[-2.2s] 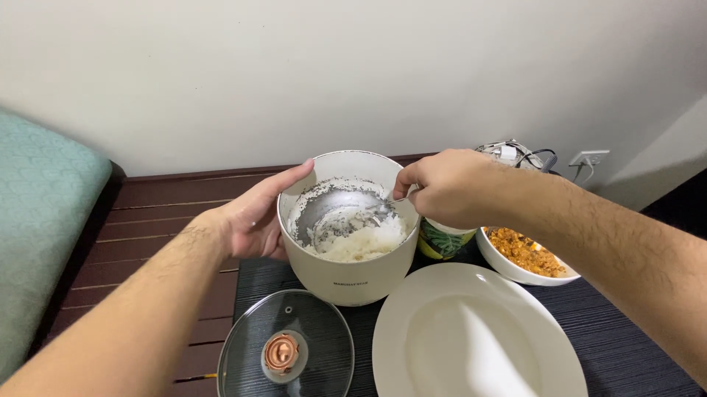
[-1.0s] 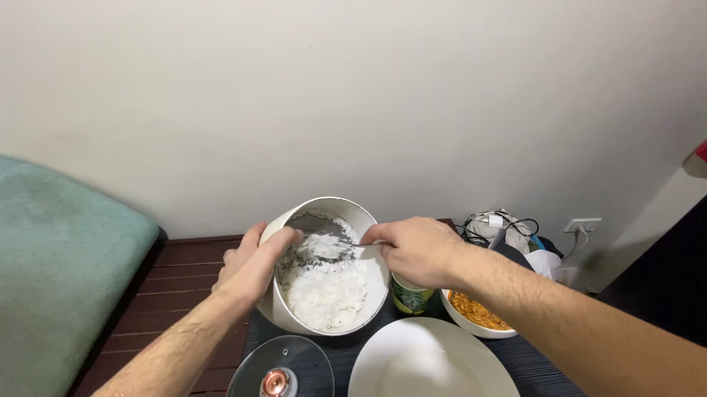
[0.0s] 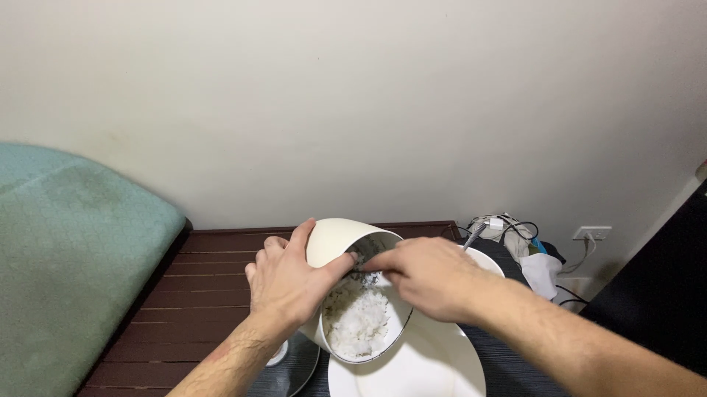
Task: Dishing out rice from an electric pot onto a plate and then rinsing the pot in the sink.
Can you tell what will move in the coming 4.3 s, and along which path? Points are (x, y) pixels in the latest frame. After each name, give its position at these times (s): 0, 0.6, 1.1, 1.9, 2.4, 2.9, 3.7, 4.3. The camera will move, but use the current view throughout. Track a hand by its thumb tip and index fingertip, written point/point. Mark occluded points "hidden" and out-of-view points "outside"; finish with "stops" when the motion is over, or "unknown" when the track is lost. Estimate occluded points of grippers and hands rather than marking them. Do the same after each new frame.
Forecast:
cream electric pot: (351, 287) (357, 285) (362, 284) (362, 291) (356, 298) (352, 303) (339, 305) (333, 296)
metal spoon: (362, 268) (381, 320) (403, 294) (406, 325) (422, 354) (417, 362) (405, 358) hidden
left hand: (349, 261)/(306, 225) (363, 279)/(319, 225) (370, 278)/(323, 226) (373, 280)/(320, 227) (370, 289)/(316, 240) (368, 295)/(316, 245) (355, 296)/(307, 248) (345, 291)/(296, 243)
right hand: (393, 273)/(365, 268) (427, 328)/(388, 317) (447, 304)/(414, 290) (440, 331)/(422, 325) (446, 365)/(443, 370) (436, 377)/(437, 386) (420, 375)/(421, 379) (418, 323)/(417, 318)

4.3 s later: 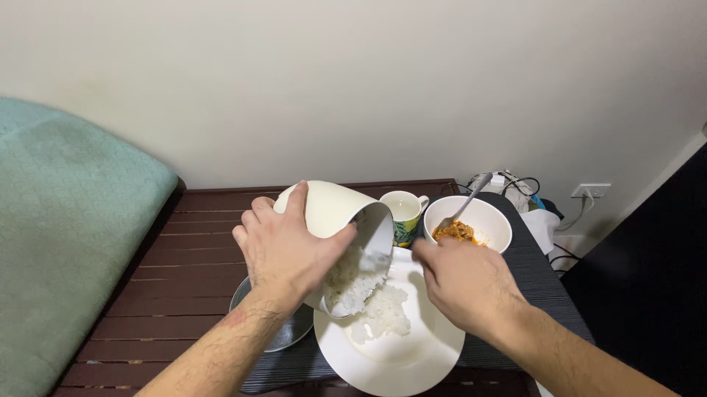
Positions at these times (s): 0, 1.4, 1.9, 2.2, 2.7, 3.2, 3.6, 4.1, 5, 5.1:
cream electric pot: (339, 240) (364, 228) (357, 220) (347, 218) (352, 220) (361, 223) (366, 221) (365, 222) (359, 223) (359, 222)
metal spoon: hidden (381, 216) (379, 220) (360, 253) (387, 208) (389, 250) (402, 234) (384, 257) (376, 260) (383, 269)
left hand: (352, 234)/(298, 187) (371, 221)/(319, 171) (371, 224)/(324, 166) (360, 220)/(307, 166) (367, 219)/(312, 165) (377, 227)/(324, 171) (377, 229)/(327, 169) (380, 228)/(329, 169) (370, 226)/(321, 167) (370, 227)/(318, 168)
right hand: (427, 266)/(425, 262) (418, 236)/(387, 217) (410, 236)/(383, 219) (400, 263)/(369, 255) (421, 234)/(401, 210) (426, 260)/(400, 250) (424, 243)/(405, 230) (416, 265)/(389, 263) (410, 268)/(386, 264) (411, 271)/(387, 269)

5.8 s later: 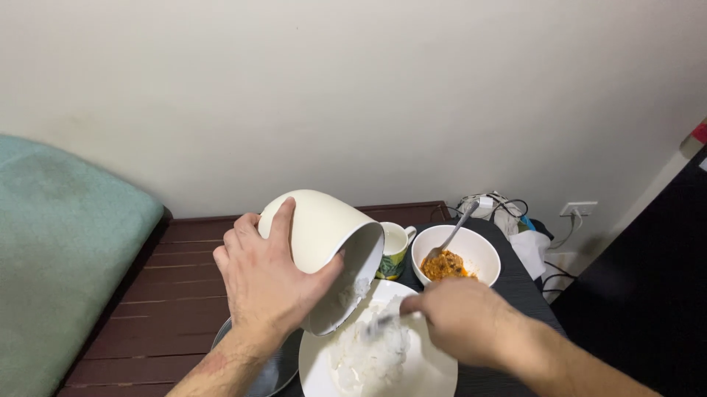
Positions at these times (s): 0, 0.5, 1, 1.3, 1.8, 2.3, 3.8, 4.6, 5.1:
cream electric pot: (328, 254) (324, 262) (333, 274) (327, 271) (321, 266) (332, 264) (331, 267) (334, 270) (342, 261)
metal spoon: (389, 320) (402, 311) (352, 231) (357, 272) (344, 216) (355, 231) (321, 266) (354, 248) (363, 258)
left hand: (339, 262)/(285, 200) (334, 261)/(280, 202) (323, 254)/(272, 220) (316, 251)/(267, 221) (309, 248)/(259, 215) (319, 245)/(268, 215) (304, 240)/(267, 231) (301, 241)/(268, 231) (308, 234)/(275, 221)
right hand: (441, 321)/(403, 315) (445, 317)/(419, 302) (388, 252)/(366, 227) (403, 283)/(372, 260) (390, 248)/(352, 213) (383, 254)/(368, 231) (378, 271)/(332, 263) (397, 265)/(365, 250) (412, 270)/(382, 253)

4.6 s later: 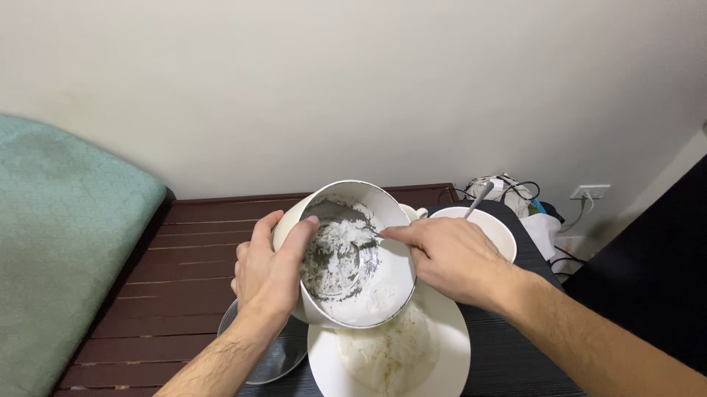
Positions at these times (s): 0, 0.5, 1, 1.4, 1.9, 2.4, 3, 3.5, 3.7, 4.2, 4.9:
cream electric pot: (347, 254) (356, 244) (359, 256) (360, 250) (361, 257) (357, 257) (353, 251) (358, 249) (362, 244) (362, 254) (365, 251)
metal spoon: (369, 230) (379, 241) (382, 257) (375, 213) (349, 255) (383, 265) (388, 268) (390, 245) (364, 216) (360, 232) (365, 210)
left hand: (313, 223)/(277, 212) (321, 216)/(284, 202) (329, 226)/(292, 210) (326, 223)/(286, 203) (332, 228)/(295, 211) (333, 231)/(289, 205) (329, 228)/(281, 198) (334, 229)/(286, 198) (336, 223)/(291, 194) (329, 229)/(292, 205) (327, 226)/(292, 201)
right hand: (415, 249)/(380, 233) (432, 254)/(398, 236) (407, 261)/(373, 249) (427, 226)/(392, 210) (402, 261)/(358, 252) (436, 271)/(393, 257) (434, 282)/(402, 264) (421, 263)/(396, 240) (411, 232)/(379, 210) (416, 244)/(370, 223) (423, 227)/(378, 200)

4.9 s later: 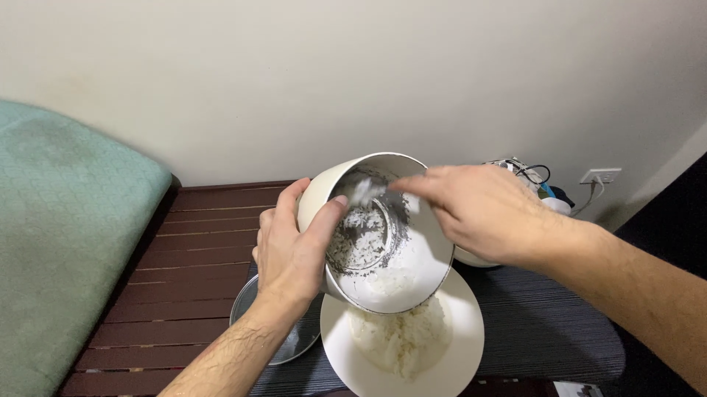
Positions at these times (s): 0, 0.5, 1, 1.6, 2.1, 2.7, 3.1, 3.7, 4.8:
cream electric pot: (378, 232) (377, 246) (372, 243) (374, 229) (377, 222) (380, 214) (383, 214) (387, 202) (350, 203)
metal spoon: (378, 190) (361, 233) (400, 256) (407, 239) (386, 257) (421, 229) (405, 254) (431, 223) (411, 287)
left hand: (340, 206)/(302, 182) (345, 217)/(306, 197) (339, 215)/(297, 192) (350, 201)/(302, 173) (362, 210)/(305, 166) (386, 229)/(332, 159) (387, 226)/(335, 152) (393, 230)/(348, 147) (355, 208)/(293, 146)
right hand: (439, 206)/(391, 180) (428, 242)/(367, 226) (462, 263)/(417, 249) (468, 254)/(425, 229) (416, 267)/(400, 260) (461, 233)/(436, 227) (436, 256)/(405, 250) (472, 234)/(439, 218) (456, 306)/(431, 289)

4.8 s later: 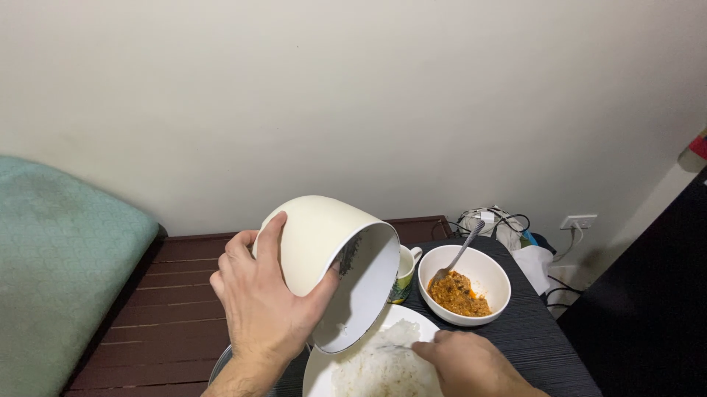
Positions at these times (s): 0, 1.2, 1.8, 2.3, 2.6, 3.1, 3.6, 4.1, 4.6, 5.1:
cream electric pot: (333, 268) (338, 292) (346, 294) (358, 287) (352, 284) (353, 274) (362, 277) (361, 278) (357, 270) (341, 255)
metal spoon: (398, 347) (355, 254) (379, 325) (377, 264) (377, 305) (373, 315) (362, 314) (392, 296) (408, 337) (402, 353)
left hand: (338, 273)/(278, 213) (326, 275)/(271, 235) (330, 274)/(274, 233) (343, 271)/(287, 230) (335, 269)/(280, 229) (336, 260)/(277, 224) (340, 258)/(287, 225) (355, 276)/(294, 222) (358, 280)/(304, 216) (341, 260)/(279, 202)
right hand: (443, 368)/(419, 349) (386, 264)/(368, 250) (431, 330)/(397, 315) (420, 293)/(392, 259) (426, 325)/(398, 306) (423, 332)/(392, 307) (413, 317)/(374, 296) (434, 306)/(407, 291) (438, 333)/(422, 328) (443, 387)/(421, 355)

